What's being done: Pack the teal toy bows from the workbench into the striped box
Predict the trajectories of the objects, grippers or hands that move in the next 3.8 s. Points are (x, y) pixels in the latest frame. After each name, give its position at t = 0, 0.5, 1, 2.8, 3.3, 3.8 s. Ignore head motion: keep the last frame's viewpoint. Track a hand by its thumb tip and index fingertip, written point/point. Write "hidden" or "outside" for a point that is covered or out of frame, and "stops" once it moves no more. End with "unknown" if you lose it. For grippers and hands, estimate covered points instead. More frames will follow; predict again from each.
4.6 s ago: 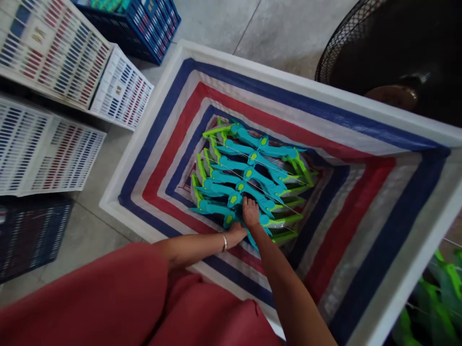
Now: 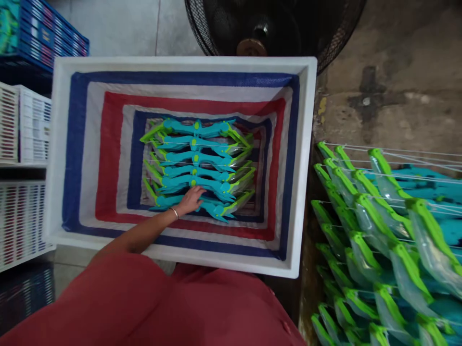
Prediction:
teal toy bow with green tips: hidden hidden (200, 166) hidden (197, 157) (197, 157)
left hand: (202, 200)/(206, 190) (196, 191)/(195, 175) (196, 192)/(194, 175) unknown

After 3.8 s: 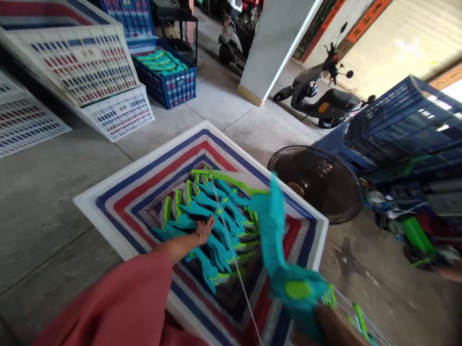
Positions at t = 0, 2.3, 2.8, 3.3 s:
left hand: (208, 233)/(215, 222) (218, 221)/(220, 211) stops

